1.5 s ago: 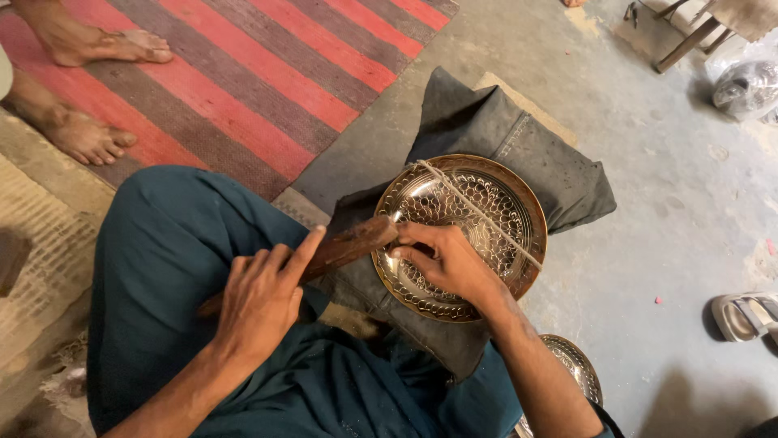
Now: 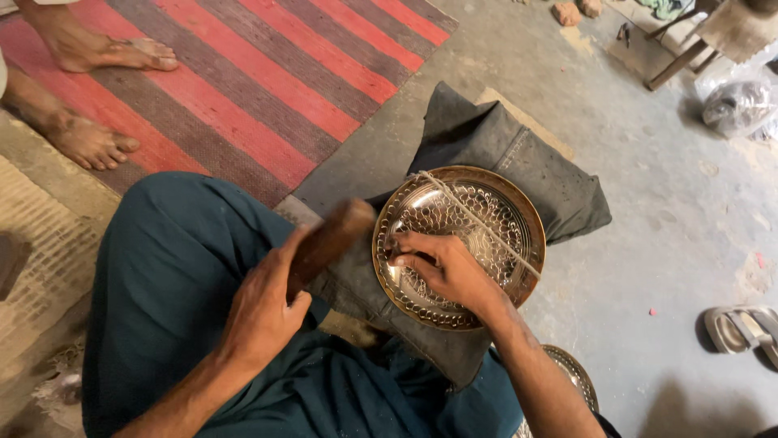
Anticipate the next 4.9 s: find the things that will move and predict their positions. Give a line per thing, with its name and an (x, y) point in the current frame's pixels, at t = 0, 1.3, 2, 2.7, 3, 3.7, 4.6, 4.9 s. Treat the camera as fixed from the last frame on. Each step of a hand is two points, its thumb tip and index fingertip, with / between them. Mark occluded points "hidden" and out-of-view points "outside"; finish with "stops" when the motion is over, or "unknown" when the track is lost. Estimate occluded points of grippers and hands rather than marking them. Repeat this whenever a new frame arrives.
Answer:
wooden mallet stick: (314, 253) (307, 289) (298, 301) (307, 321) stops
small metal chisel with red band: (391, 245) (381, 254) (426, 240) (588, 324) hidden hidden hidden hidden
left hand: (308, 292)/(301, 223) (293, 330)/(302, 258) (294, 344)/(284, 281) (309, 278)/(316, 258) (314, 224)/(321, 210) (318, 245)/(327, 230) (375, 238)/(376, 225) (375, 237)/(378, 224)
right hand: (399, 261)/(392, 243) (385, 265)/(377, 251) (425, 240)/(437, 241) (593, 304)/(570, 306) (495, 302)/(493, 296) (472, 310)/(466, 305) (490, 305)/(473, 300) (458, 311)/(471, 300)

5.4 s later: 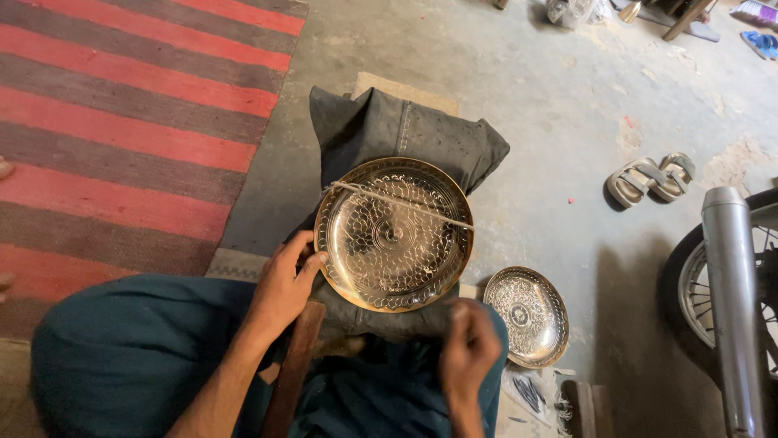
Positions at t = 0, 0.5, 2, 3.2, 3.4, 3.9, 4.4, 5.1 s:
small metal chisel with red band: hidden hidden hidden (502, 260) (494, 258) (452, 268) (482, 277) (495, 258)
beige knotted rope: (405, 204) (405, 204) (405, 204) (405, 204) (405, 204) (405, 204) (405, 204) (397, 231)
left hand: (327, 252)/(323, 240) (325, 252)/(322, 239) (318, 256)/(313, 225) (322, 252)/(319, 240) (324, 269)/(319, 253) (328, 268)/(322, 256) (328, 270)/(319, 250) (332, 213)/(329, 196)
right hand: (457, 305)/(455, 294) (374, 358)/(380, 324) (470, 236)/(461, 229) (499, 248)/(494, 249) (492, 264)/(488, 249) (451, 270)/(450, 253) (484, 275)/(485, 263) (495, 257)/(494, 245)

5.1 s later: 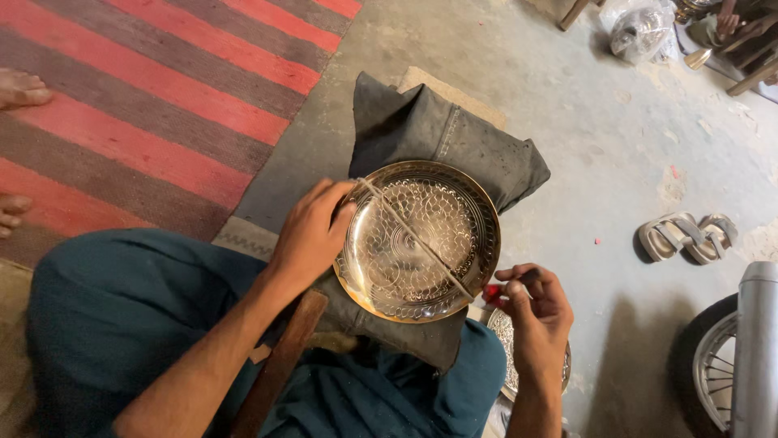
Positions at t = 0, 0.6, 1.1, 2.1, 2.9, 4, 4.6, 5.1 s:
wooden mallet stick: (282, 363) (282, 363) (282, 363) (273, 373) (268, 306) (276, 300) (274, 299) (273, 292)
small metal chisel with red band: (511, 286) (502, 286) (523, 253) (356, 252) stops
beige knotted rope: (417, 237) (426, 233) (434, 212) (431, 219) stops
left hand: (352, 205)/(353, 185) (356, 185)/(359, 177) (345, 211)/(348, 195) (287, 402)/(265, 342) (270, 330)/(251, 282) (263, 310)/(275, 252) (266, 312)/(272, 253) (267, 306)/(262, 248)
right hand: (511, 285)/(513, 271) (489, 285)/(495, 277) (527, 252)/(532, 241) (364, 269)/(354, 256) (361, 264)/(353, 246) stops

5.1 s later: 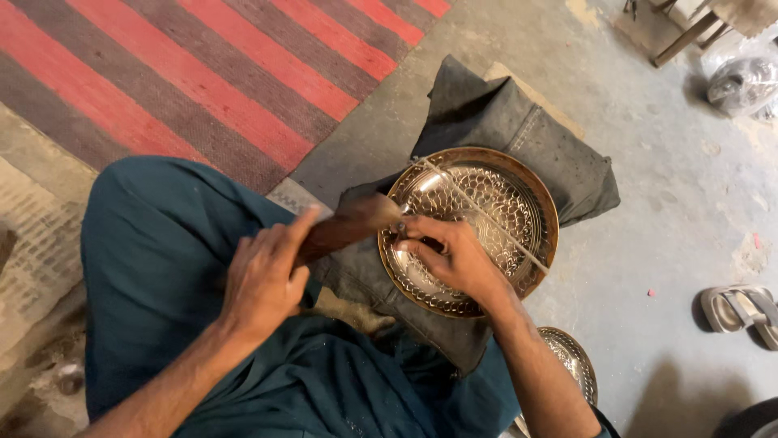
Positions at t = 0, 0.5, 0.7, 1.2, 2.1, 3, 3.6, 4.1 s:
wooden mallet stick: (316, 243) (318, 247) (316, 247) (314, 232) (318, 242) (299, 250) (299, 255) (294, 331)
small metal chisel with red band: (400, 230) (402, 236) (403, 234) (397, 230) (397, 226) (386, 233) (385, 237) hidden
left hand: (301, 265)/(311, 206) (303, 271)/(326, 214) (302, 272)/(323, 214) (309, 265)/(306, 201) (307, 279)/(307, 211) (286, 276)/(304, 217) (286, 287)/(302, 217) (275, 376)/(275, 313)
right hand: (401, 245)/(397, 229) (405, 248)/(398, 230) (404, 249)/(402, 236) (404, 246)/(401, 230) (398, 242)/(397, 217) (390, 246)/(382, 233) (395, 248)/(387, 238) (417, 261)/(432, 248)

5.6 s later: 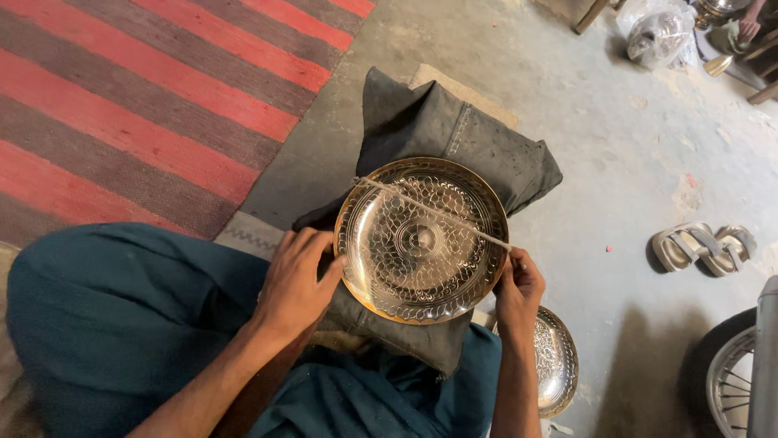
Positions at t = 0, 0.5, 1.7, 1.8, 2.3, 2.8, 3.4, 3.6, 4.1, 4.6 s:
wooden mallet stick: (272, 371) (272, 371) (279, 371) (280, 369) (270, 332) (275, 289) (279, 281) (275, 280) (278, 268) (276, 277)
small metal chisel with red band: hidden hidden (404, 255) (384, 247) (366, 238) stops
left hand: (342, 258)/(336, 240) (347, 236)/(341, 212) (285, 402)/(264, 355) (287, 401)/(261, 352) (284, 372)/(265, 321) (269, 326)/(257, 270) (274, 301)/(287, 241) (267, 294)/(284, 237) (276, 292)/(267, 230) (270, 289)/(287, 236)
right hand: (505, 255)/(496, 251) (507, 260)/(495, 256) (407, 260)/(405, 249) (387, 260)/(388, 253) (367, 250)/(361, 237) stops

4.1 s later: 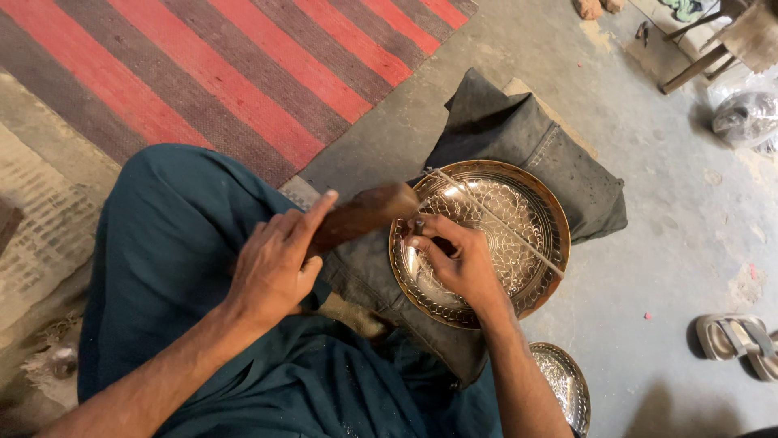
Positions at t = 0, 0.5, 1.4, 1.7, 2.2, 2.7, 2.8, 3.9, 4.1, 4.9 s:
wooden mallet stick: (333, 229) (326, 239) (334, 228) (329, 238) (335, 228) (339, 233) (340, 234) (309, 252) (300, 323) (296, 326)
small metal chisel with red band: (413, 229) (414, 232) (414, 229) (416, 235) (413, 228) (416, 225) (416, 224) (471, 227) hidden hidden
left hand: (316, 256)/(329, 192) (309, 253)/(342, 205) (318, 253)/(333, 192) (316, 260)/(344, 203) (318, 253)/(329, 192) (322, 270)/(337, 201) (326, 271)/(337, 201) (298, 295)/(301, 231) (290, 365)/(286, 298) (293, 242)/(305, 229)
right hand: (411, 242)/(412, 221) (412, 243)/(411, 223) (415, 244)/(410, 227) (413, 244)/(409, 228) (412, 242)/(409, 223) (416, 237)/(415, 222) (414, 238)/(414, 219) (470, 229)/(466, 223) (427, 268)/(446, 251) (517, 320)/(504, 320)

